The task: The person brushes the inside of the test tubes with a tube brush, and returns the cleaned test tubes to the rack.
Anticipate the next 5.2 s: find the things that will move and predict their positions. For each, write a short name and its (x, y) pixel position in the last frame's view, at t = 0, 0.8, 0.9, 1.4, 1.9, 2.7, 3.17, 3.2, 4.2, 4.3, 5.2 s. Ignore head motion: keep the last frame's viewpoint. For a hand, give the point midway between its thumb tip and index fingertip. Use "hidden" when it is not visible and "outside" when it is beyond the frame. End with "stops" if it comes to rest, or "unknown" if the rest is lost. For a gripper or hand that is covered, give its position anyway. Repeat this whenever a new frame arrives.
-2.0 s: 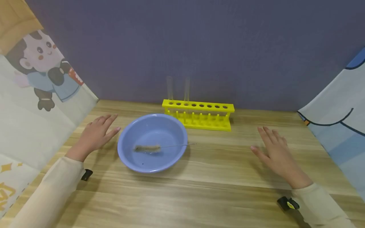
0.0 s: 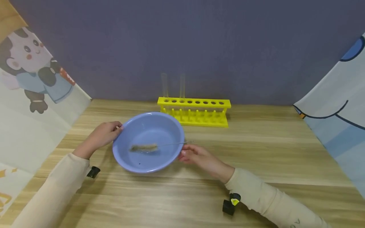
blue plastic basin: (148, 142) (148, 142) (149, 142) (152, 143) (159, 143) (175, 141) (182, 141) (183, 141) (191, 141) (191, 141) (194, 141)
wire-handled tube brush: (156, 146) (155, 146) (156, 147) (159, 146) (165, 146) (181, 146) (187, 145) (187, 145) (195, 145) (195, 145) (198, 145)
left hand: (124, 129) (123, 130) (123, 130) (125, 130) (131, 132) (148, 132) (153, 132) (154, 133) (162, 133) (163, 133) (162, 129)
right hand: (181, 153) (177, 148) (178, 148) (181, 148) (188, 148) (207, 146) (214, 145) (215, 145) (223, 145) (224, 144) (232, 139)

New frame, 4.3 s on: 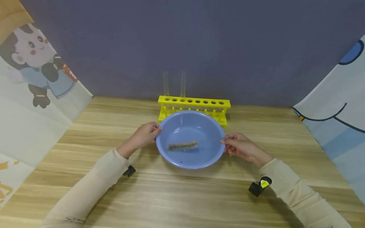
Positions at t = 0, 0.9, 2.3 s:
left hand: (163, 131) (162, 127) (165, 91)
right hand: (223, 143) (231, 138) (233, 142)

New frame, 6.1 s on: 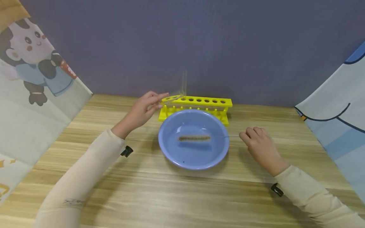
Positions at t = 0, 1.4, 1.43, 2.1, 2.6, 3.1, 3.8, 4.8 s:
wire-handled tube brush: (208, 137) (225, 120) (225, 120) (223, 121) (221, 123) (220, 124) (218, 127) (216, 132)
clear glass test tube: (162, 99) (160, 122) (160, 122) (160, 123) (160, 123) (160, 122) (159, 120) (157, 119)
left hand: (167, 101) (165, 124) (165, 124) (167, 125) (167, 125) (167, 124) (166, 123) (166, 121)
right hand: (251, 137) (271, 114) (271, 114) (268, 114) (265, 119) (259, 124) (255, 133) (252, 144)

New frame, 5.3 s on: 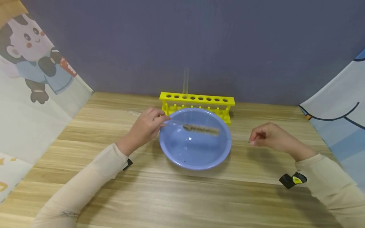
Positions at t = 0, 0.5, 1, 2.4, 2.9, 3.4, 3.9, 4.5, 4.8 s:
wire-handled tube brush: (217, 132) (215, 128) (215, 125) (211, 128) (209, 131) (207, 132) (203, 133) (198, 134) (196, 133)
clear glass test tube: (158, 120) (158, 121) (159, 122) (166, 130) stops
left hand: (168, 122) (169, 124) (171, 124) (174, 131) (176, 133) stops
right hand: (254, 145) (252, 138) (252, 133) (252, 130) (252, 134) (248, 137) (241, 140) (237, 145) (235, 144)

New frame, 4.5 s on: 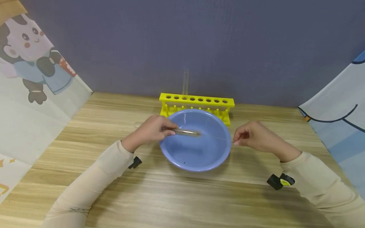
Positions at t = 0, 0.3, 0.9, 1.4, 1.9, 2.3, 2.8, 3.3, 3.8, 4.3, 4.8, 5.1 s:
wire-handled tube brush: (198, 134) (196, 134) (194, 132) (191, 133) (189, 134) (187, 135) (184, 134) (181, 134) (178, 133) stops
clear glass test tube: (166, 129) (166, 129) (166, 130) (167, 131) (167, 132) (168, 133) (170, 133) (171, 133) (172, 132) stops
left hand: (177, 132) (178, 132) (179, 132) (179, 133) (180, 133) (182, 135) (184, 136) (185, 136) (188, 137) (189, 137) stops
right hand: (237, 146) (235, 145) (232, 137) (230, 135) (227, 137) (227, 139) (224, 142) (219, 142) (213, 143) (210, 143) (208, 141) (209, 140)

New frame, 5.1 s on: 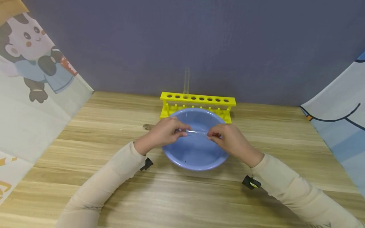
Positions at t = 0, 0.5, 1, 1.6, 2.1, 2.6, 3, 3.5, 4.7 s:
right hand: (210, 139) (214, 142) (216, 137) (223, 134) (222, 138) (224, 139) (223, 137) (223, 138) (222, 131)

